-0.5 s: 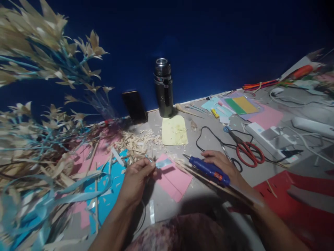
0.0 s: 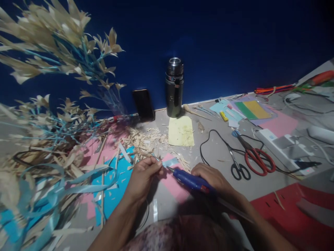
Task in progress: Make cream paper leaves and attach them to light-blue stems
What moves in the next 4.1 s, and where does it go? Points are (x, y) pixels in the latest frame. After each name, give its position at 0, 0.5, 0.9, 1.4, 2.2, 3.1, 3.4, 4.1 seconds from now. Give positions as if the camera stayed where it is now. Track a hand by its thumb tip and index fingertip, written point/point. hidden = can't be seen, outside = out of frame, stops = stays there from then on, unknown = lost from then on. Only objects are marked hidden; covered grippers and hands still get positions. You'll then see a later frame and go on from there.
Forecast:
blue hot glue gun: (191, 181) (190, 181) (190, 182) (203, 176) (199, 156) stops
cream paper sprig with light-blue ribbon stem: (160, 162) (160, 162) (160, 162) (157, 162) hidden (158, 165) (157, 164) (155, 170)
left hand: (165, 162)/(159, 168) (164, 163)/(161, 169) (164, 164)/(161, 170) (161, 163)/(157, 168) (161, 162)/(157, 168) (160, 165)/(156, 173) (160, 165)/(160, 164) (157, 165)/(154, 169)
right hand: (195, 180)/(194, 182) (191, 180)/(196, 184) (192, 180)/(196, 185) (205, 173)/(206, 178) (216, 162)/(202, 153) (170, 172)/(165, 177) (169, 170)/(166, 176) (165, 176)/(163, 182)

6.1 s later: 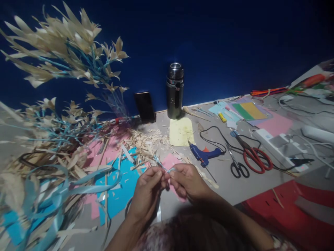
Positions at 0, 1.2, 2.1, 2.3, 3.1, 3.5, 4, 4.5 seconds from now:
cream paper sprig with light-blue ribbon stem: (162, 167) (158, 172) (157, 172) (159, 168) (161, 167) (160, 168) (159, 164) (157, 163)
left hand: (163, 170)/(163, 175) (160, 169)/(158, 175) (158, 166)/(153, 177) (157, 170)/(159, 170) (164, 170)/(163, 175) (168, 173)/(165, 178) (167, 169)/(164, 177) (168, 170)/(163, 174)
right hand: (168, 172)/(170, 183) (167, 179)/(164, 189) (167, 179)/(168, 188) (168, 175)/(171, 186) (169, 173)/(169, 182) (166, 174)/(169, 181) (167, 181)/(170, 182) (175, 174)/(176, 180)

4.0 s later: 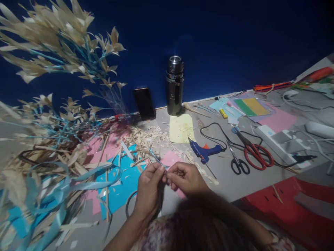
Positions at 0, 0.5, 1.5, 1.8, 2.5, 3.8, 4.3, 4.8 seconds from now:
blue hot glue gun: (202, 152) (202, 152) (207, 162) (193, 171) (197, 167) (203, 154) stops
cream paper sprig with light-blue ribbon stem: (159, 161) (157, 160) (166, 148) (167, 149) (164, 148) (166, 156) (163, 163) (159, 166)
left hand: (167, 165)/(163, 174) (167, 167)/(162, 171) (169, 157)/(167, 161) (171, 158)/(169, 162) (169, 158)/(165, 162) (175, 165)/(170, 169) (164, 161)/(163, 162) (161, 161)/(155, 170)
right hand: (167, 177)/(169, 179) (174, 171)/(176, 177) (210, 164)/(202, 156) (199, 171)/(190, 169) (205, 166)/(195, 162) (177, 165)/(174, 168) (172, 168)/(176, 172) (172, 174)/(169, 179)

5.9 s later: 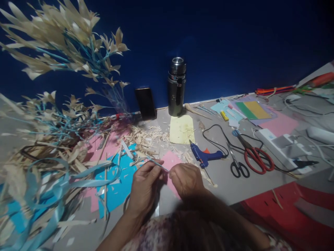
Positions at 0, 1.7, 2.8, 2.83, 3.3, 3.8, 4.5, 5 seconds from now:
cream paper sprig with light-blue ribbon stem: (159, 165) (87, 160) (153, 164) (153, 164) (152, 167) (154, 162) (150, 162) (120, 168)
left hand: (161, 166)/(161, 165) (90, 157)/(91, 163) (158, 163)/(154, 167) (158, 163)/(154, 167) (157, 169)/(154, 174) (152, 167)/(155, 165) (160, 170)/(159, 180) (122, 164)/(121, 168)
right hand: (173, 172)/(173, 182) (241, 151)/(235, 163) (163, 175)/(158, 182) (163, 177)/(158, 182) (159, 187)/(162, 187) (160, 175)/(162, 184) (156, 173)/(159, 185) (171, 182)/(173, 191)

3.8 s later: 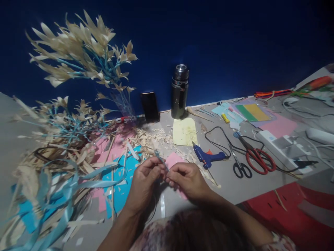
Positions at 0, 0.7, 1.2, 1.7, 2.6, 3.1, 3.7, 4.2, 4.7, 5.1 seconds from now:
cream paper sprig with light-blue ribbon stem: (161, 161) (157, 161) (131, 166) (120, 170) (177, 156) (184, 145) (191, 139) (191, 138) (189, 139) (184, 145)
left hand: (161, 165)/(162, 164) (168, 169)/(166, 179) (133, 162)/(131, 166) (133, 171)/(129, 174) (176, 173)/(169, 176) (176, 170)/(174, 174) (169, 164)/(165, 164) (147, 167)/(144, 161) (145, 172)/(139, 156) (172, 162)/(171, 167)
right hand: (167, 173)/(169, 182) (163, 172)/(166, 184) (178, 181)/(179, 190) (253, 171)/(248, 177) (170, 173)/(174, 170) (179, 155)/(183, 157) (186, 144)/(189, 149) (186, 144)/(188, 148) (183, 147)/(186, 152) (178, 155)/(182, 160)

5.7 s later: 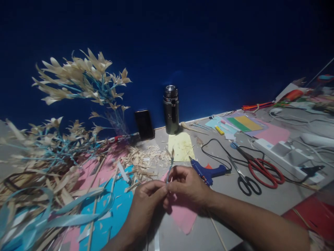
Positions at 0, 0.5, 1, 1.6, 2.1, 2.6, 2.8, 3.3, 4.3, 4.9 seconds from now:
cream paper sprig with light-blue ribbon stem: (171, 167) (167, 173) (174, 176) (170, 184) (144, 170) (149, 180) (149, 185) stops
left hand: (171, 187)/(171, 196) (169, 188)/(168, 195) (169, 191)/(168, 191) (167, 190)/(166, 192) (154, 179)/(152, 182) (153, 181)/(152, 181) (145, 180)/(147, 181) (141, 177)/(146, 180) (142, 178)/(146, 180) (151, 185)/(149, 183)
right hand: (167, 186)/(169, 182) (165, 185)/(166, 189) (166, 184)/(171, 183) (164, 192)/(166, 190) (168, 178)/(174, 192) (168, 196)/(165, 203) (169, 199)/(166, 209) (173, 188)/(176, 195) (169, 176)/(176, 189) (173, 182)/(182, 190)

